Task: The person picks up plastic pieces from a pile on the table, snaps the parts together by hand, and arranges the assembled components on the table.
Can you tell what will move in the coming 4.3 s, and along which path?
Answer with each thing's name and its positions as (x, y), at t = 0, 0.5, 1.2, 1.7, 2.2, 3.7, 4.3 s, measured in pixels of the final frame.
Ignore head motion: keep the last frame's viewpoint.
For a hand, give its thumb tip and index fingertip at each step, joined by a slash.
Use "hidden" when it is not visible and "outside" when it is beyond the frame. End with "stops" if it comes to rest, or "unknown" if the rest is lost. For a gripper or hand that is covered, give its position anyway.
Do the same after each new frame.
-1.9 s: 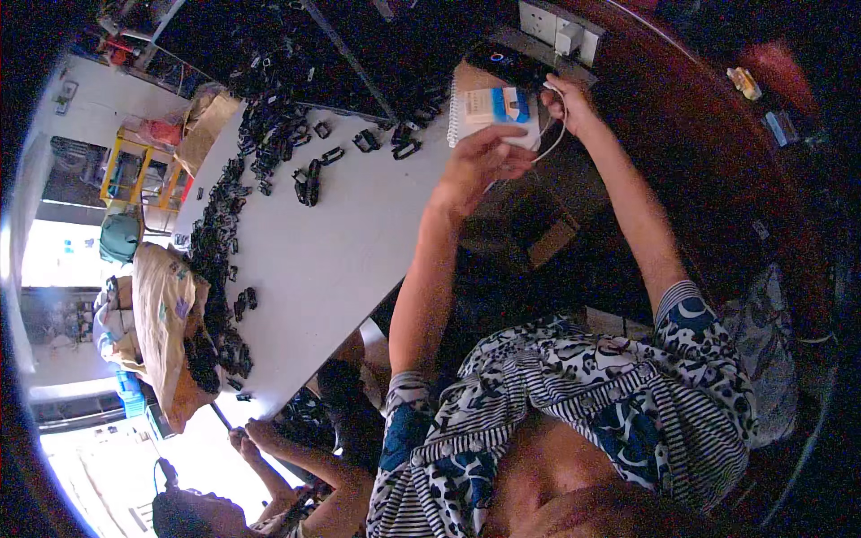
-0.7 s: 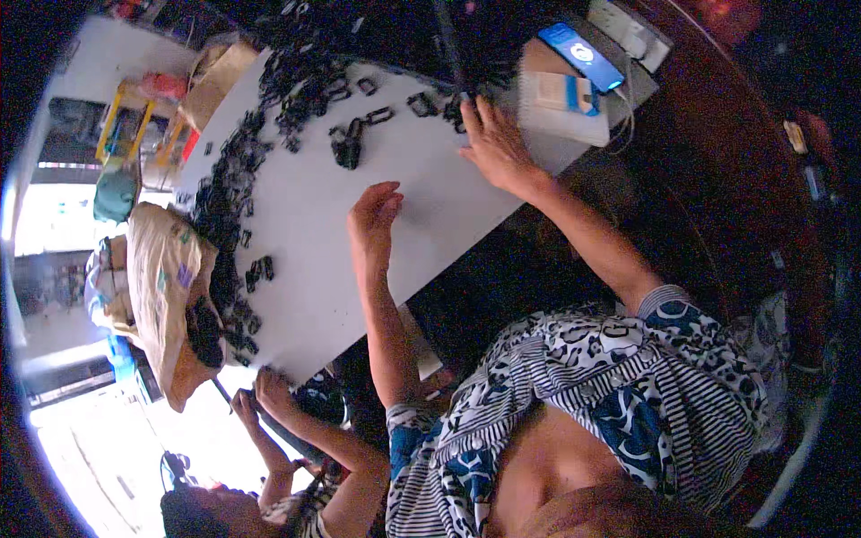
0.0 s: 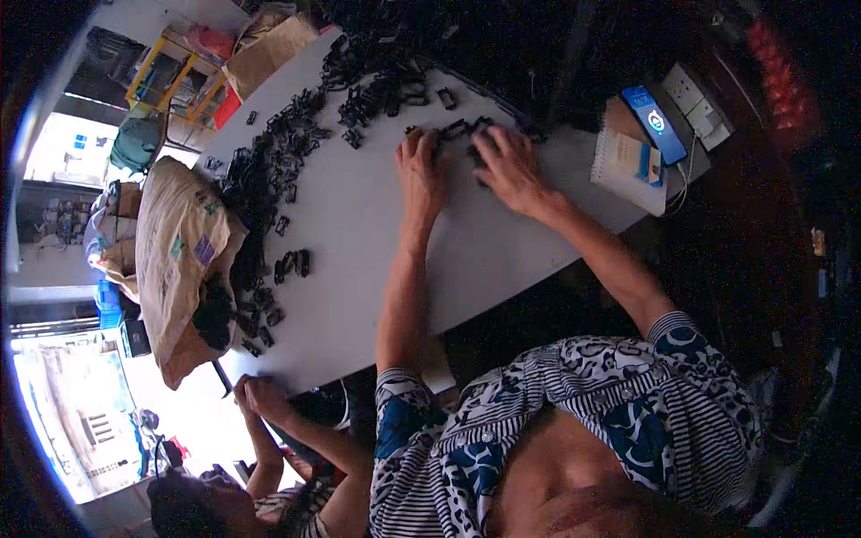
dark crate of plastic parts: (572, 56) (538, 16) (526, 14) (531, 1) (497, 19) outside hidden
left hand: (442, 155)/(433, 131) (396, 138)/(389, 120) (380, 142)/(372, 125) (380, 132)/(371, 117) (387, 124)/(380, 109) (343, 168)/(321, 155) (215, 166)/(206, 161)
right hand: (481, 168)/(483, 129) outside (446, 10)/(464, 2) (460, 5)/outside (454, 13)/(468, 16) (413, 91)/(436, 73) (233, 126)/(233, 113)

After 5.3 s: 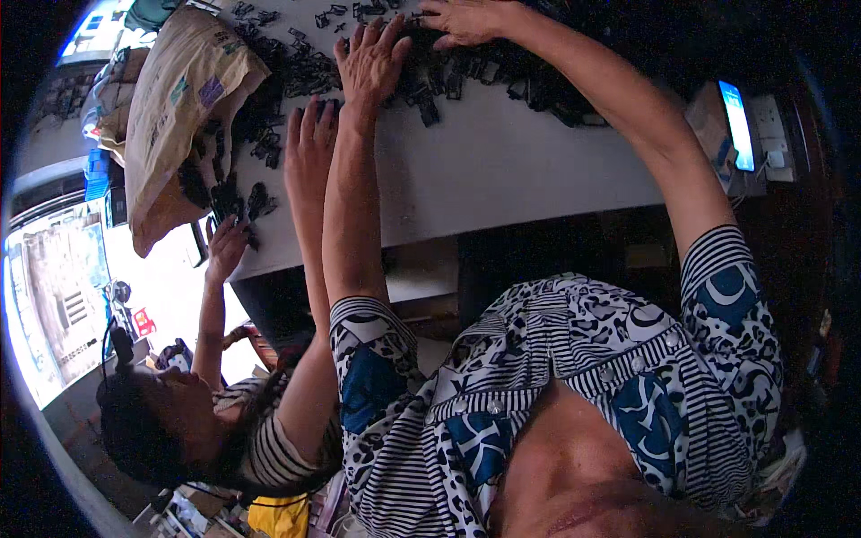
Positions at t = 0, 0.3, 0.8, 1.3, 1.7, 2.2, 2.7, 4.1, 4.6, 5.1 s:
black plastic inner clip: hidden hidden (446, 155) (470, 156) (500, 168) (502, 169) (471, 162) (478, 182) stops
black plastic outer frame: hidden hidden hidden hidden hidden hidden hidden (533, 252) (514, 254) (509, 251)
black plastic inner clip: hidden hidden hidden hidden hidden hidden (572, 278) (567, 296) stops
left hand: (405, 40)/(396, 15) (467, 113)/(467, 80) (483, 227)/(475, 215) (498, 247)/(491, 232) (521, 268)/(514, 253) (558, 261)/(562, 244) (508, 229)/(507, 227) (495, 258)/(491, 241) stops
right hand: (434, 48)/(419, 21) (503, 120)/(481, 80) (588, 216)/(574, 202) (514, 247)/(505, 227) (533, 269)/(533, 248) (572, 265)/(582, 253) (559, 240)/(566, 232) (543, 256)/(539, 242) (523, 259)/(516, 246) (524, 255)/(517, 245)

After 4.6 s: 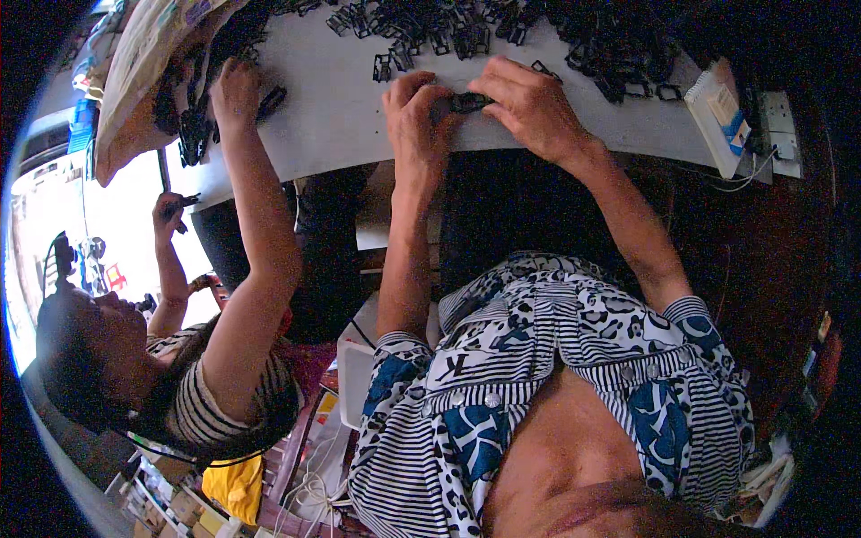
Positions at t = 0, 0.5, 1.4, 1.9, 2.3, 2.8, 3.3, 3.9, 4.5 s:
black plastic inner clip: (457, 104) (454, 105) (408, 119) stops
black plastic inner clip: (543, 71) (543, 71) (583, 41) (538, 67) (520, 79) (499, 83) (497, 86) (506, 89) (413, 116)
black plastic outer frame: hidden hidden hidden hidden outside (541, 75) (515, 79) (517, 85) hidden
left hand: (454, 120)/(446, 93) (456, 119)/(449, 90) (566, 71)/(563, 40) (524, 82)/(535, 51) (518, 90)/(511, 64) (484, 100)/(481, 74) (493, 99)/(488, 73) (494, 95)/(496, 71) (389, 129)/(390, 102)
right hand: (489, 112)/(476, 86) (489, 108)/(478, 89) (613, 48)/(610, 32) (584, 32)/(575, 18) (575, 13)/(585, 5) (554, 87)/(549, 61) (530, 90)/(519, 64) (532, 90)/(528, 71) (510, 49)/(512, 36)

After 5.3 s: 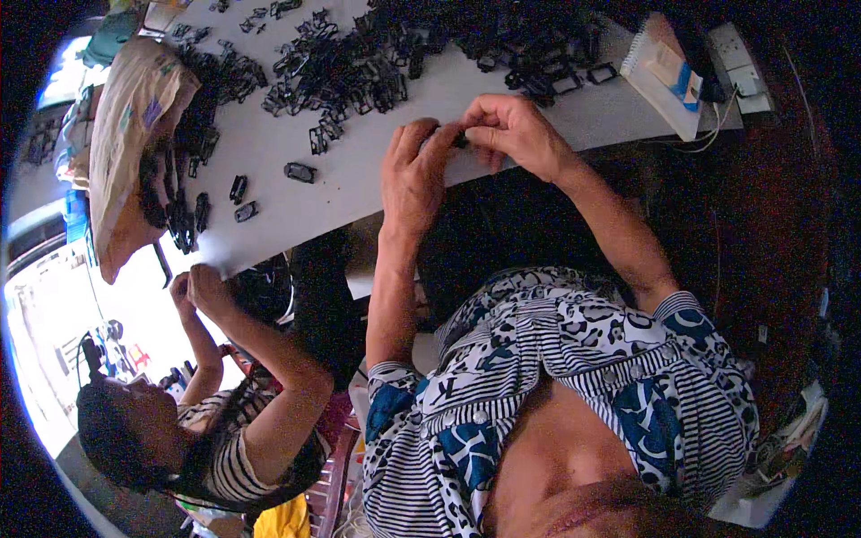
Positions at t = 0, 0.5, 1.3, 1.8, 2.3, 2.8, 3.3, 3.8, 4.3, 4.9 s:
black plastic inner clip: (459, 137) (453, 125) (449, 144) (424, 148) (418, 156) (421, 157) (370, 177) stops
black plastic outer frame: hidden (534, 79) (479, 104) (444, 123) (435, 148) (428, 155) hidden hidden hidden hidden
black plastic inner clip: hidden hidden hidden hidden hidden hidden hidden (383, 108) (432, 125) (442, 144)
black plastic outer frame: hidden hidden hidden hidden hidden hidden hidden (460, 76) (455, 103) (482, 102)
left hand: (445, 153)/(455, 123) (434, 133)/(437, 109) (439, 151)/(432, 135) (425, 166)/(406, 145) (429, 166)/(412, 146) (420, 173)/(408, 151) (389, 154)/(388, 128) (380, 127)/(383, 96) (423, 137)/(427, 119) (451, 145)/(438, 126)
right hand: (469, 137)/(469, 133) (531, 77)/(533, 59) (432, 138)/(439, 141) (449, 138)/(437, 114) (448, 155)/(431, 134) (442, 142)/(429, 129) (441, 102)/(441, 92) (481, 72)/(474, 70) (460, 113)/(457, 101) (490, 113)/(479, 85)

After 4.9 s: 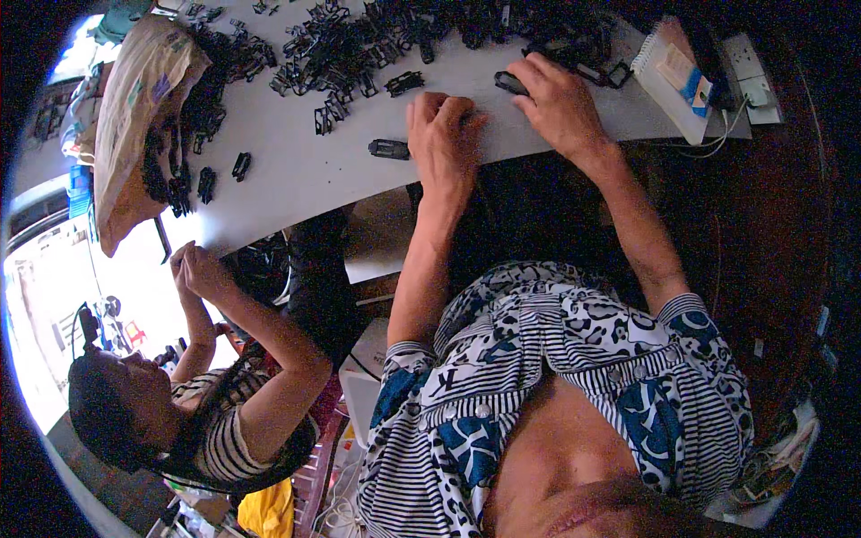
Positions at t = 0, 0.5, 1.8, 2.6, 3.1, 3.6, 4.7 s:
black plastic inner clip: (471, 118) (475, 119) (379, 128) (337, 148) (337, 148) (337, 148) hidden
black plastic outer frame: (511, 83) (509, 103) hidden hidden hidden hidden hidden
black plastic inner clip: (404, 83) (404, 83) (404, 83) (442, 73) (404, 93) (438, 128) (477, 89)
left hand: (475, 123)/(465, 102) (467, 132)/(463, 104) (399, 151)/(398, 131) (449, 82)/(439, 66) (407, 93)/(391, 82) (443, 138)/(427, 116) (491, 90)/(488, 82)
right hand: (517, 95)/(510, 66) (524, 92)/(496, 85) (403, 130)/(398, 122) (453, 95)/(451, 58) (457, 90)/(456, 69) (499, 60)/(481, 45) (496, 93)/(501, 79)

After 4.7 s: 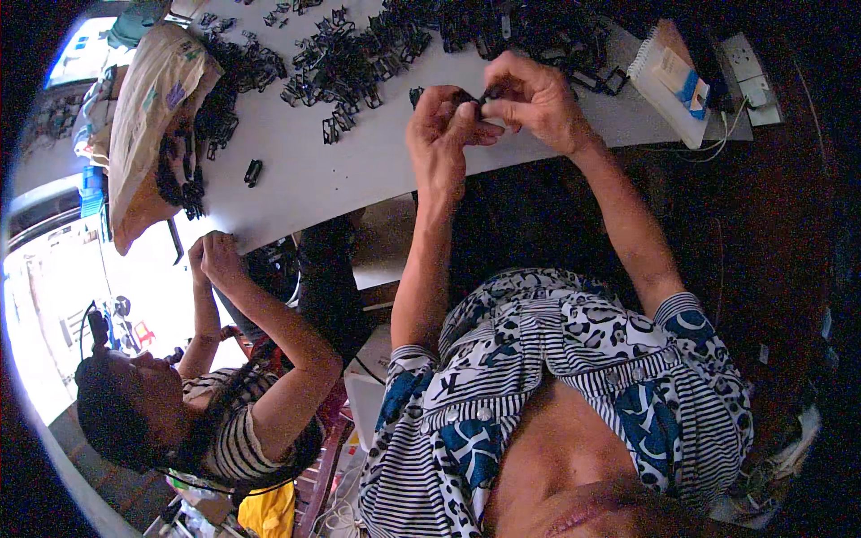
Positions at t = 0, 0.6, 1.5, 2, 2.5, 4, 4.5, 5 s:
black plastic inner clip: (467, 105) (448, 134) (437, 133) (426, 142) (424, 145) (366, 164) (366, 164) hidden
black plastic outer frame: hidden (501, 43) (487, 95) (445, 129) (444, 136) hidden hidden hidden
black plastic inner clip: (491, 94) (414, 105) (414, 105) (414, 105) (414, 105) (419, 105) (439, 121) (437, 121)
black plastic outer frame: hidden hidden hidden hidden hidden (473, 116) (466, 110) (445, 117)
left hand: (478, 106)/(475, 98) (427, 71)/(426, 54) (434, 151)/(423, 125) (430, 154)/(421, 134) (433, 156)/(423, 135) (408, 117)/(424, 96) (433, 137)/(425, 121) (430, 138)/(424, 122)
right hand: (483, 108)/(488, 95) (514, 41)/(513, 26) (481, 111)/(484, 87) (451, 138)/(442, 116) (453, 146)/(441, 124) (478, 124)/(463, 112) (470, 116)/(463, 92) (459, 124)/(438, 101)

